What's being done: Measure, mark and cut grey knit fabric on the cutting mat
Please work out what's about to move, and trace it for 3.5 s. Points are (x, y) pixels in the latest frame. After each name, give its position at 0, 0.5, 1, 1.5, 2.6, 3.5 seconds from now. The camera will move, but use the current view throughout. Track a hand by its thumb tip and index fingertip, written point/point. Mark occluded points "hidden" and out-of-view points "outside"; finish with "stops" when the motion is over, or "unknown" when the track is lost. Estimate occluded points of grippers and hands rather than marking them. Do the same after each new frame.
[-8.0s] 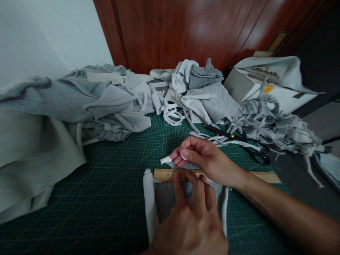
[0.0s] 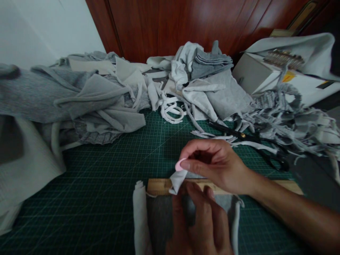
pink tailor's chalk: (181, 165) (187, 167) (175, 174) (171, 175) (172, 177) (200, 178)
right hand: (177, 164)/(184, 165) (184, 164)/(191, 169) (177, 172)/(175, 180) (173, 174)/(173, 180) (177, 174)/(178, 182) (208, 177)/(207, 187)

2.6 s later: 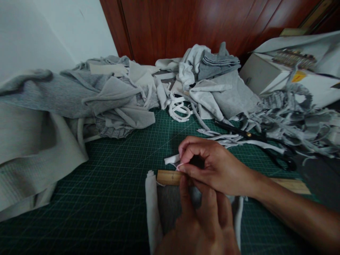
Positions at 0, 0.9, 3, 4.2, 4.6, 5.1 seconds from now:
grey knit fabric piece: (177, 205) (179, 202) hidden (204, 209) (212, 226) (206, 222)
pink tailor's chalk: (180, 167) (206, 170) (249, 175) hidden hidden hidden
right hand: (184, 165)/(186, 171) (213, 170)/(212, 177) (254, 178)/(250, 179) (244, 228)/(232, 225) (241, 218)/(238, 219) (242, 220)/(231, 192)

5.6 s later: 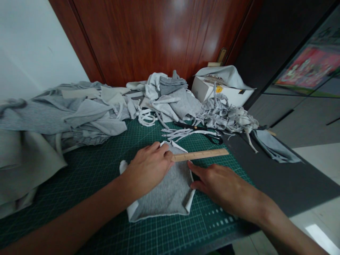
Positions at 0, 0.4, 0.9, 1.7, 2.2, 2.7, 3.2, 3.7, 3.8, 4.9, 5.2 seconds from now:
wooden ruler: (181, 157) (177, 153) (180, 152) (159, 183) (154, 186) (142, 188) (129, 186) (125, 189) (125, 189) (148, 193) (150, 185)
grey knit fabric piece: (166, 188) (166, 190) (172, 196) (169, 190) (149, 199) (158, 198) (154, 193) (151, 187) (151, 185) (167, 188) (167, 185)
left hand: (170, 160)/(167, 161) (166, 153)/(166, 157) (179, 152)/(181, 162) (159, 182)/(151, 196) (156, 182)/(150, 194) (141, 193)/(136, 207) (125, 192)/(122, 209) (124, 195)/(117, 213) (124, 196)/(116, 214) (140, 212)/(139, 217) (148, 203)/(140, 205)
right hand: (195, 184)/(187, 168) (194, 182)/(188, 162) (193, 182)/(188, 163) (195, 182)/(190, 171) (164, 169)/(157, 179) (155, 187)/(153, 169) (151, 179)/(147, 174) (138, 204)/(148, 152) (140, 207)/(149, 152) (158, 207)/(158, 157) (159, 203)/(161, 162)

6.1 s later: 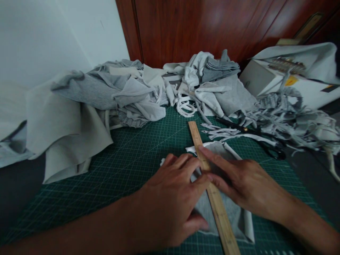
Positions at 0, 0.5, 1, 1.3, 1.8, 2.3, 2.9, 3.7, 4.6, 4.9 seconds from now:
wooden ruler: (210, 184) (214, 180) (216, 178) (217, 182) (214, 184) (211, 187) (207, 179) (211, 188) stops
grey knit fabric piece: (206, 198) (206, 195) (203, 187) (203, 188) (200, 189) (196, 190) (194, 184) (200, 193) stops
left hand: (209, 224)/(212, 187) (197, 185)/(201, 177) (199, 213)/(202, 148) (198, 215)/(201, 146) (193, 218)/(197, 146) (189, 218)/(194, 145) (184, 210)/(191, 141) (194, 237)/(201, 155) (187, 225)/(198, 155) (189, 181)/(199, 172)
right hand: (211, 176)/(201, 147) (208, 171)/(203, 146) (216, 177)/(207, 146) (212, 170)/(202, 151) (211, 165)/(205, 144) (207, 164)/(199, 146) (199, 155)/(197, 141) (209, 167)/(203, 153) (209, 164)/(202, 150) (205, 167)/(198, 151)

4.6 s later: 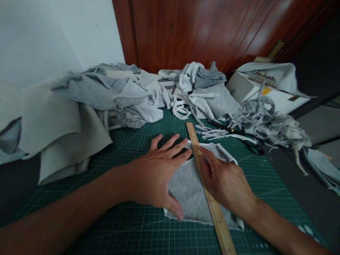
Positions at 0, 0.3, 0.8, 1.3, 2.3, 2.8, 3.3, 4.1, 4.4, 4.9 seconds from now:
wooden ruler: (206, 181) (205, 181) (205, 180) (205, 180) (204, 179) (207, 177) (209, 176) (208, 181) (203, 186) (200, 186)
left hand: (185, 214)/(193, 153) (186, 175)/(194, 167) (167, 177)/(192, 169) (167, 177)/(188, 162) (172, 175)/(185, 162) (183, 179)/(183, 168) (185, 183)/(195, 156) (187, 223)/(193, 152) (186, 218)/(194, 151) unknown
right hand: (203, 160)/(197, 148) (199, 163)/(193, 150) (201, 162)/(195, 150) (197, 165)/(194, 150) (197, 162)/(196, 148) (200, 159)/(202, 146) (201, 157)/(201, 148) (197, 163)/(199, 146) (194, 163)/(198, 144) (193, 162)/(197, 146)

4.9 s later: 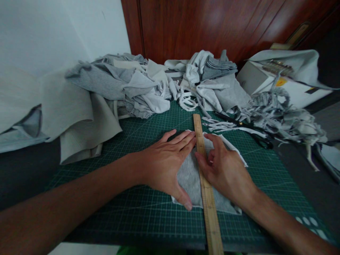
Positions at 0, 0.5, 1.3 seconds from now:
right hand: (199, 152)/(204, 136) (201, 152)/(203, 138) (204, 153)/(201, 143)

